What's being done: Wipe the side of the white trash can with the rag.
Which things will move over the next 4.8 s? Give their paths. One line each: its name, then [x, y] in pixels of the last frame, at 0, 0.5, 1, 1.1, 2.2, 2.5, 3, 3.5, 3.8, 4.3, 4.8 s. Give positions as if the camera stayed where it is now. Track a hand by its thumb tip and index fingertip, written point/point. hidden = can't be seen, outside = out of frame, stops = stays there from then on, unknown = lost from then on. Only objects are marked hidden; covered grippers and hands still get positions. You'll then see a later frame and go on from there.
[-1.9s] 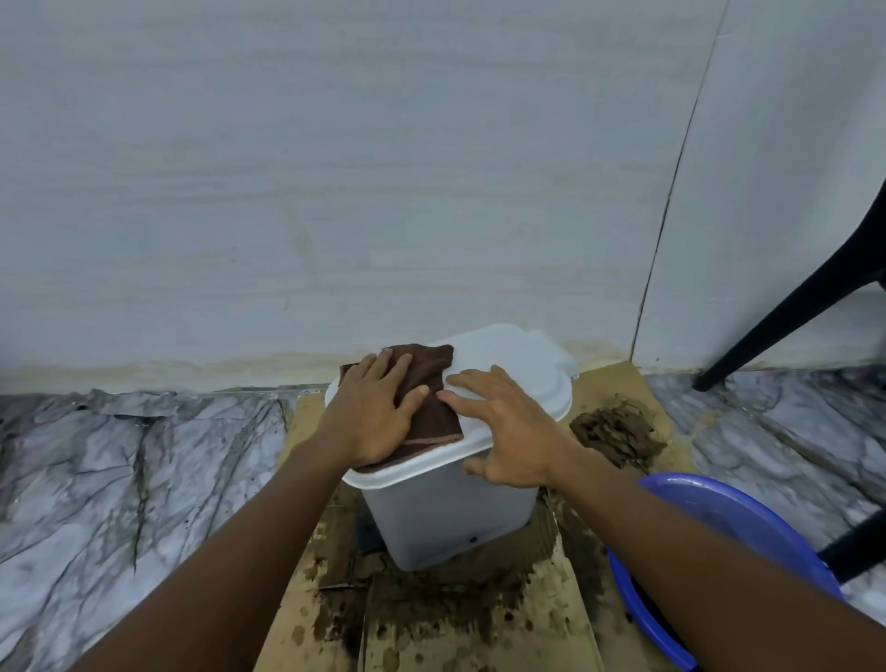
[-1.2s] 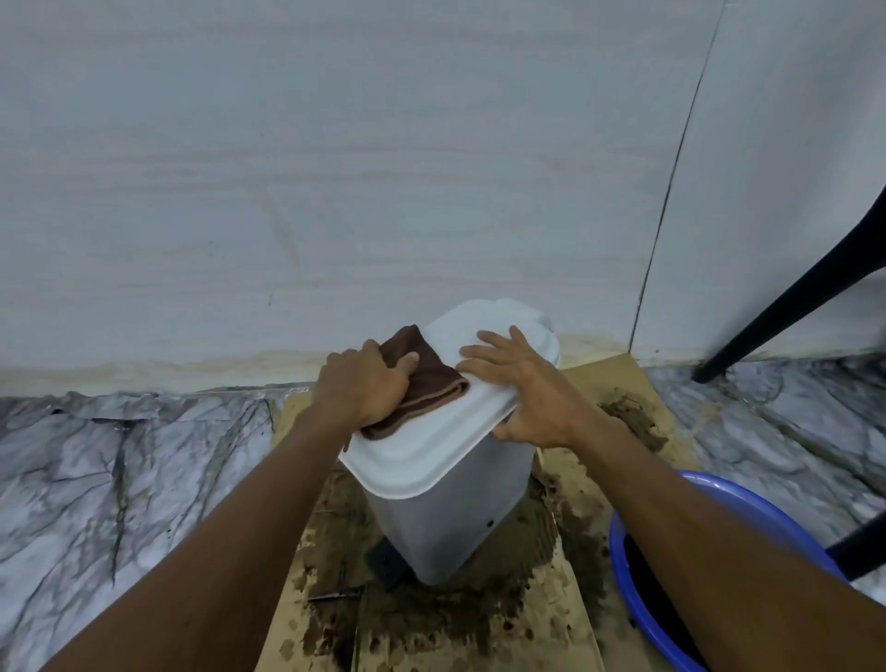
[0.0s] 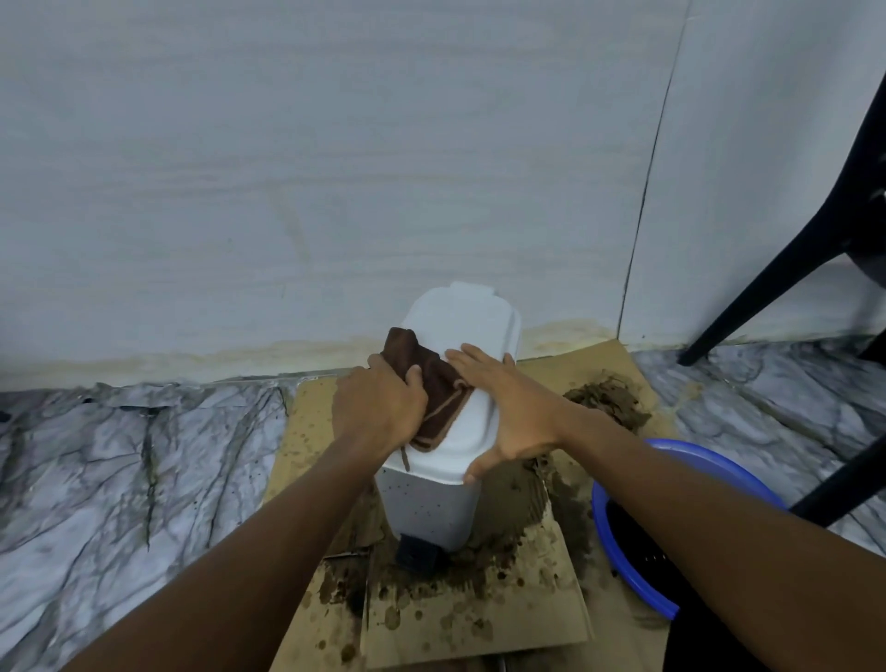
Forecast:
white pedal trash can: [446, 423] [429, 422] [439, 397] [435, 389] [451, 361] [448, 361] [445, 363] [447, 360] [452, 362] [447, 358] [443, 354]
brown rag: [428, 387] [408, 386] [431, 336] [426, 316] [434, 335] [434, 335] [428, 341] [433, 367] [443, 337] [440, 331] [437, 345]
left hand: [413, 362]/[382, 373] [405, 364]/[381, 337] [409, 318]/[415, 303] [401, 297]/[412, 295] [466, 346]/[446, 304] [464, 340]/[440, 295] [452, 348]/[429, 305] [452, 379]/[440, 332] [473, 346]/[457, 301] [473, 335]/[451, 291] [463, 354]/[447, 307]
right hand: [458, 472]/[450, 348] [429, 466]/[430, 353] [463, 386]/[453, 302] [444, 366]/[441, 294] [462, 277]/[466, 258] [458, 276]/[461, 257] [455, 281]/[463, 259] [459, 278]/[466, 258] [461, 285]/[471, 257] [456, 283]/[465, 255] [453, 278]/[453, 259]

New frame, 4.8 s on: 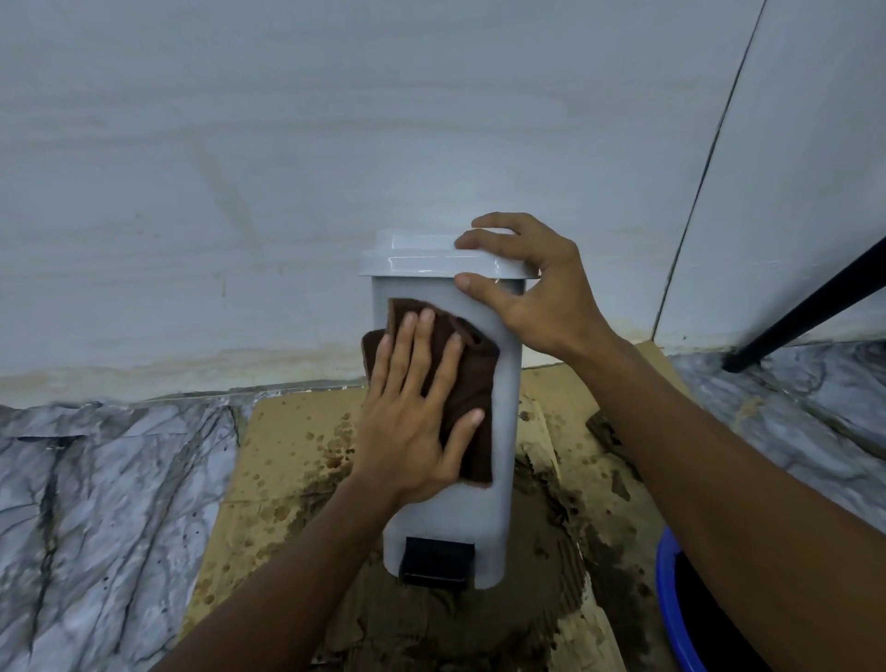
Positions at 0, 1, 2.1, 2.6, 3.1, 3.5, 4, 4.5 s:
white pedal trash can: [447, 405] [455, 394] [455, 387] [458, 402] [452, 444] [461, 500] [478, 546] [478, 560]
brown rag: [436, 385] [463, 439] [408, 465] [432, 390] [416, 470] [352, 420] [415, 508] [435, 518]
left hand: [476, 398]/[451, 325] [492, 465]/[491, 393] [413, 476]/[392, 413] [447, 377]/[381, 323] [377, 443]/[377, 423] [312, 362]/[346, 358] [428, 543]/[444, 451] [472, 569]/[466, 448]
right hand: [461, 278]/[462, 247] [488, 266]/[486, 240] [492, 259]/[491, 235] [494, 272]/[490, 246] [478, 345]/[474, 313] [493, 483]/[480, 390] [523, 608]/[500, 445] [491, 624]/[492, 409]

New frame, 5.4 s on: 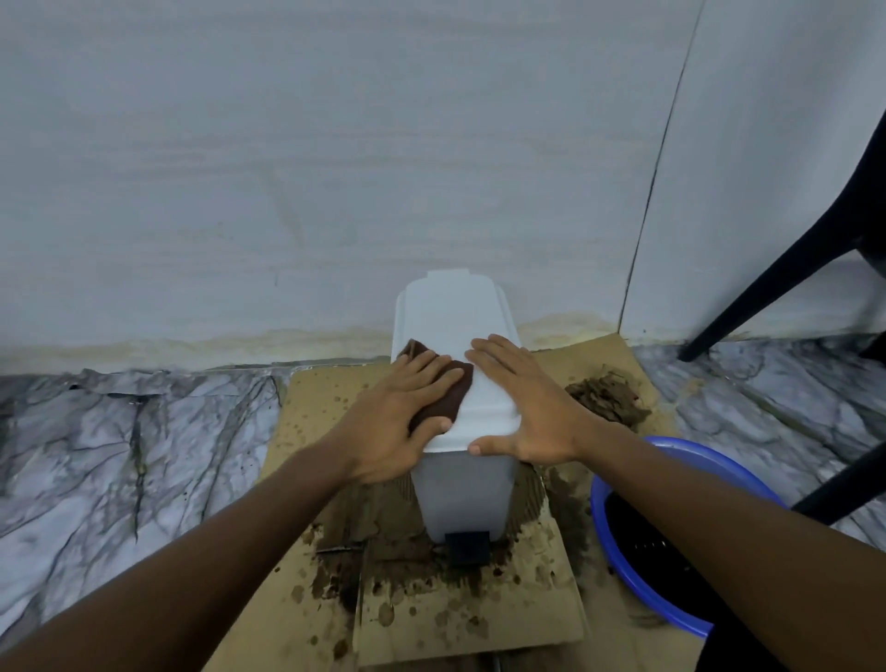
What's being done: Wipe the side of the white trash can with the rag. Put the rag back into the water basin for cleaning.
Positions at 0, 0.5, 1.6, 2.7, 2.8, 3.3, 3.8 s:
brown rag: [436, 389] [435, 387] [453, 401] [635, 440] [662, 467] [667, 612] [673, 609]
left hand: [448, 412]/[457, 361] [460, 346]/[450, 317] [463, 350]/[457, 324] [600, 427]/[619, 405] [621, 448]/[641, 430] [625, 581]/[654, 576] [643, 597]/[666, 572]
right hand: [464, 443]/[469, 345] [466, 446]/[486, 331] [499, 401]/[500, 328] [680, 423]/[680, 404] [709, 453]/[708, 437] [720, 619]/[713, 598] [707, 630]/[693, 585]

